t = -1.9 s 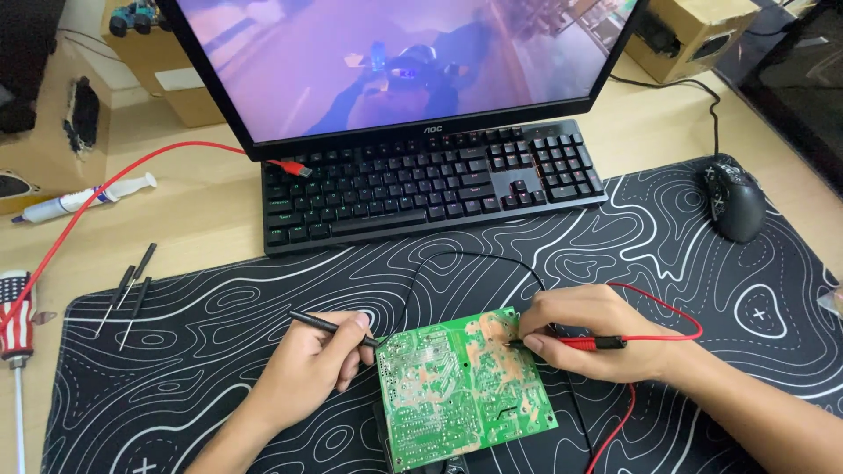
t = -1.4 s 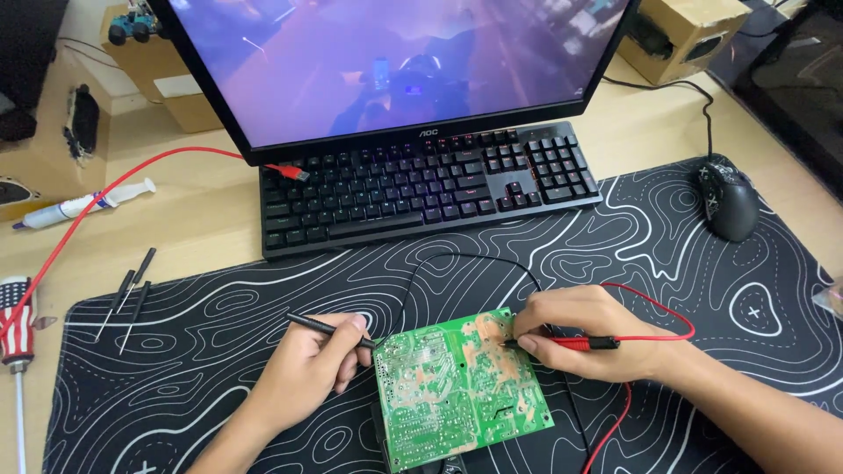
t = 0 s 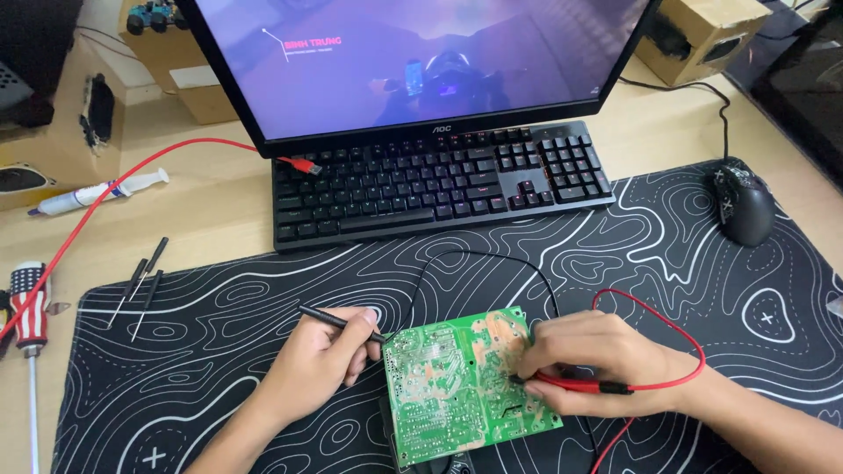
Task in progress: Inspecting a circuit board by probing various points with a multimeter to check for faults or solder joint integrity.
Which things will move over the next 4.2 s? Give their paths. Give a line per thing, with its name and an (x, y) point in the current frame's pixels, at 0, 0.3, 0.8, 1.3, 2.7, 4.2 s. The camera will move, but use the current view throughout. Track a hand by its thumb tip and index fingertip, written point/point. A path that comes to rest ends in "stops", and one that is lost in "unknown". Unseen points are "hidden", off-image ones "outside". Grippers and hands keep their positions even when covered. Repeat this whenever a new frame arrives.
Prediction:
red multimeter probe: (574, 384) (573, 387) (564, 389) (546, 389) (522, 418) (505, 373)
left hand: (372, 316)/(377, 354) (373, 315)/(378, 355) (374, 314)/(380, 353) (376, 314)/(372, 360) (385, 322)/(365, 375) (377, 387)/(353, 398)
right hand: (528, 390)/(524, 386) (530, 394)/(525, 391) (526, 403)/(519, 396) (529, 398)/(502, 383) (511, 433)/(489, 413) (501, 384)/(477, 361)

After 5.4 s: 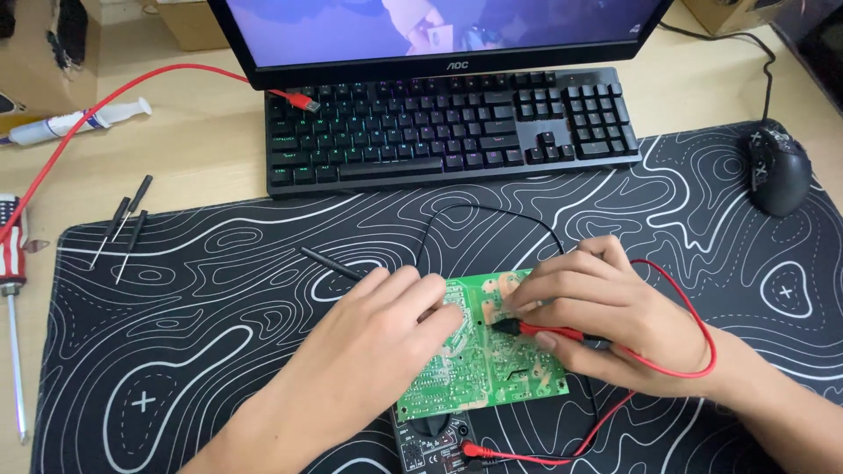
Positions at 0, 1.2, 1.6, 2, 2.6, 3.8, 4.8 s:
red multimeter probe: (548, 332) (574, 343) (575, 342) (549, 331) (578, 325) (546, 294) (559, 286)
left hand: (411, 324)/(430, 337) (425, 299)/(454, 296) (391, 293)/(366, 252) (337, 284)/(311, 297) (335, 271)/(310, 302) (527, 315)/(523, 306) (470, 309)/(466, 298)
right hand: (537, 339)/(529, 337) (562, 341)/(556, 345) (566, 336)/(558, 345) (539, 335)/(527, 334) (574, 322)/(565, 334) (549, 306)/(530, 277) (564, 293)/(558, 278)

